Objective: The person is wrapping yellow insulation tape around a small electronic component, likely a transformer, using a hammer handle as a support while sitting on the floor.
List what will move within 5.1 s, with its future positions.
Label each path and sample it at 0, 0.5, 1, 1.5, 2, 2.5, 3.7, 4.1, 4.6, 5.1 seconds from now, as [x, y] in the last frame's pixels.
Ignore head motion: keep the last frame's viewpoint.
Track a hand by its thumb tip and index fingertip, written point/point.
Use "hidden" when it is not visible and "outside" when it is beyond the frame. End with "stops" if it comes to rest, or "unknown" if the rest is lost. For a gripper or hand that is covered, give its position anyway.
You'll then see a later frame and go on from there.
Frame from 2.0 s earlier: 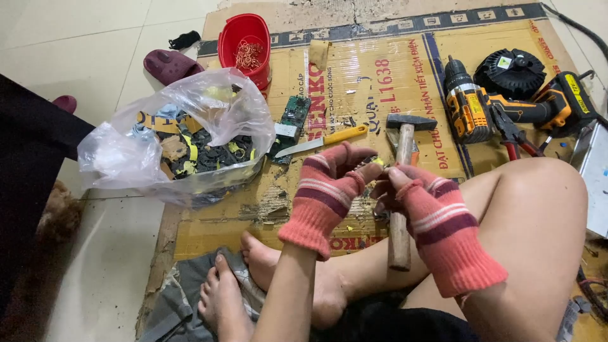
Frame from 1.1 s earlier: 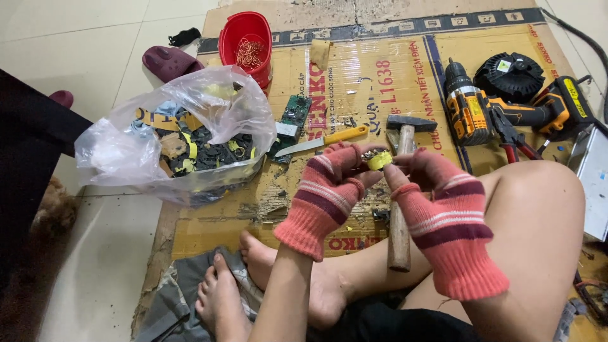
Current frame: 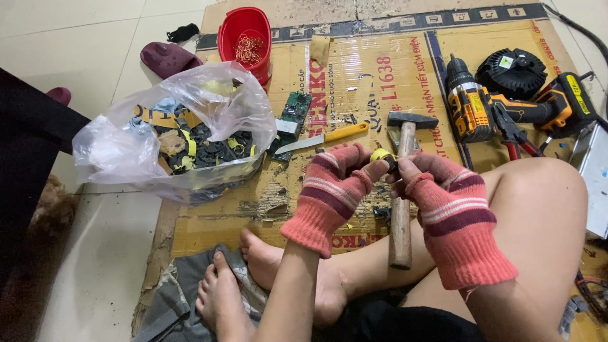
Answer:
small black transformer with yellow tape: [383, 160] [398, 157] [395, 156] [391, 154] [405, 153] [399, 160] [370, 168] [382, 164] [384, 161] [387, 164]
left hand: [385, 163]/[365, 179] [381, 160]/[388, 147] [381, 156]/[386, 149] [379, 150]/[384, 165] [397, 155]/[405, 150] [404, 166]/[402, 151] [378, 161]/[375, 166] [377, 155]/[378, 173] [377, 160]/[382, 170] [379, 151]/[392, 167]
right hand: [401, 163]/[395, 166] [405, 159]/[395, 169] [401, 167]/[388, 164] [402, 163]/[392, 170] [403, 162]/[393, 159] [408, 166]/[399, 168] [382, 166]/[384, 174] [394, 166]/[390, 154] [398, 167]/[393, 152] [398, 176]/[404, 165]

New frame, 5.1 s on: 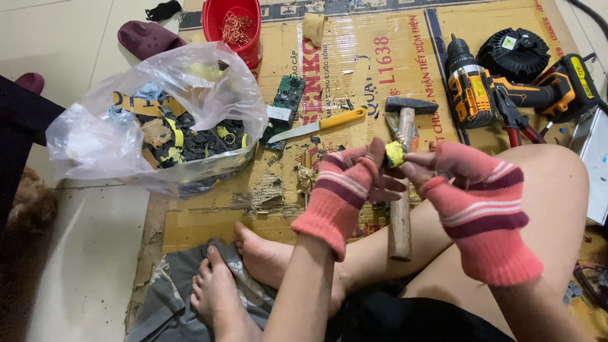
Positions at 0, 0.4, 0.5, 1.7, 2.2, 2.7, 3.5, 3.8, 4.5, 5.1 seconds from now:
small black transformer with yellow tape: [393, 154] [395, 156] [394, 159] [391, 161] [391, 169] [384, 181] [373, 181] [371, 182] hidden hidden
left hand: [384, 140]/[397, 157] [387, 134]/[397, 149] [388, 135]/[391, 153] [385, 138]/[384, 149] [392, 142]/[387, 158] [386, 151]/[380, 176] [361, 141]/[369, 173] [355, 138]/[360, 164] [354, 139]/[354, 159] [365, 140]/[368, 163]
right hand: [405, 167]/[412, 155] [402, 154]/[405, 143] [406, 146]/[412, 159] [410, 162]/[418, 174] [409, 170]/[405, 157] [392, 181]/[395, 178] [380, 182]/[383, 189] [381, 181]/[375, 191] [380, 176]/[388, 183] [391, 179]/[389, 183]

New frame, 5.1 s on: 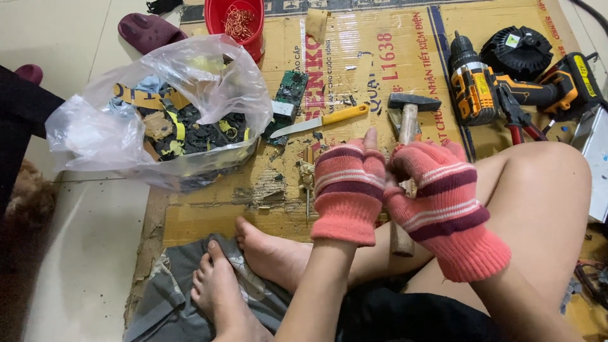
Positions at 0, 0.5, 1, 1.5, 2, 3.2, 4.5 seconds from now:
small black transformer with yellow tape: hidden [356, 166] [354, 162] [351, 158] [349, 154] [364, 149] [224, 130]
left hand: [365, 134]/[368, 158] [349, 129]/[354, 159] [356, 126]/[362, 152] [356, 123]/[371, 148] [331, 117]/[355, 142] [357, 134]/[376, 135] [220, 129]/[220, 121]
right hand: [390, 173]/[388, 177] [390, 171]/[386, 167] [382, 178]/[379, 185] [380, 178]/[382, 178] [410, 155]/[410, 168] [379, 158]/[384, 150] [256, 121]/[248, 112]

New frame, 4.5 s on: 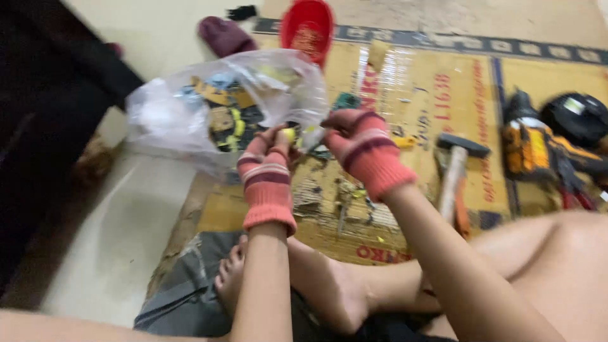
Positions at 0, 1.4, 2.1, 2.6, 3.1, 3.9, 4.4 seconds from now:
small black transformer with yellow tape: [291, 135] [244, 147] [293, 128] [393, 143] [422, 149] [423, 154] hidden
left hand: [286, 133]/[286, 126] [237, 141]/[239, 137] [289, 120]/[294, 114] [392, 129]/[388, 128] [424, 131]/[417, 126] [427, 139]/[420, 137] [422, 147]/[416, 149]
right hand: [325, 133]/[317, 123] [276, 129]/[262, 123] [295, 125]/[299, 121] [403, 148]/[410, 153] [430, 152]/[427, 159] [430, 159]/[432, 170] [429, 167]/[425, 179]

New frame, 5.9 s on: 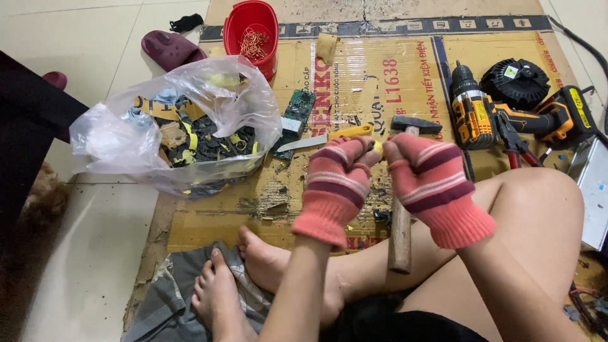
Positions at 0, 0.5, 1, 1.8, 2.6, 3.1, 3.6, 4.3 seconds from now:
left hand: [379, 150]/[376, 133] [387, 151]/[380, 136] [380, 137]/[369, 131] [386, 133]/[377, 131] [396, 145]/[383, 139] [382, 132]/[374, 133] [386, 136]/[379, 136] [389, 150]/[380, 153]
right hand: [388, 141]/[388, 165] [403, 134]/[397, 151] [387, 143]/[389, 123] [388, 139]/[384, 143] [394, 152]/[393, 174] [385, 139]/[383, 136] [385, 142]/[386, 132] [387, 152]/[391, 153]

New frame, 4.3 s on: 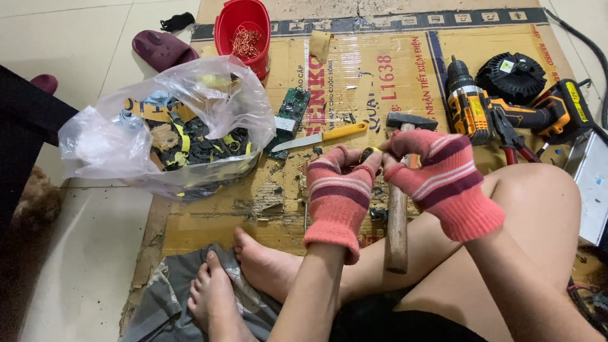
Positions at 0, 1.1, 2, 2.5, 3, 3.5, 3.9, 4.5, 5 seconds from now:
small black transformer with yellow tape: [371, 155] [380, 172] [382, 154] [384, 153] [388, 161] [388, 159] [385, 166] stops
left hand: [383, 150]/[374, 153] [380, 157]/[383, 171] [373, 143]/[382, 151] [380, 144]/[383, 158] [384, 150]/[375, 175] [382, 147]/[387, 163] [381, 150]/[379, 180] [381, 155]/[377, 171] [382, 156]/[376, 187]
right hand: [381, 152]/[385, 154] [393, 153]/[387, 166] [411, 132]/[396, 133] [398, 149]/[390, 136] [403, 157]/[400, 152] [400, 160]/[395, 142] [408, 172]/[396, 157] [401, 168]/[399, 169] [400, 177]/[400, 167]

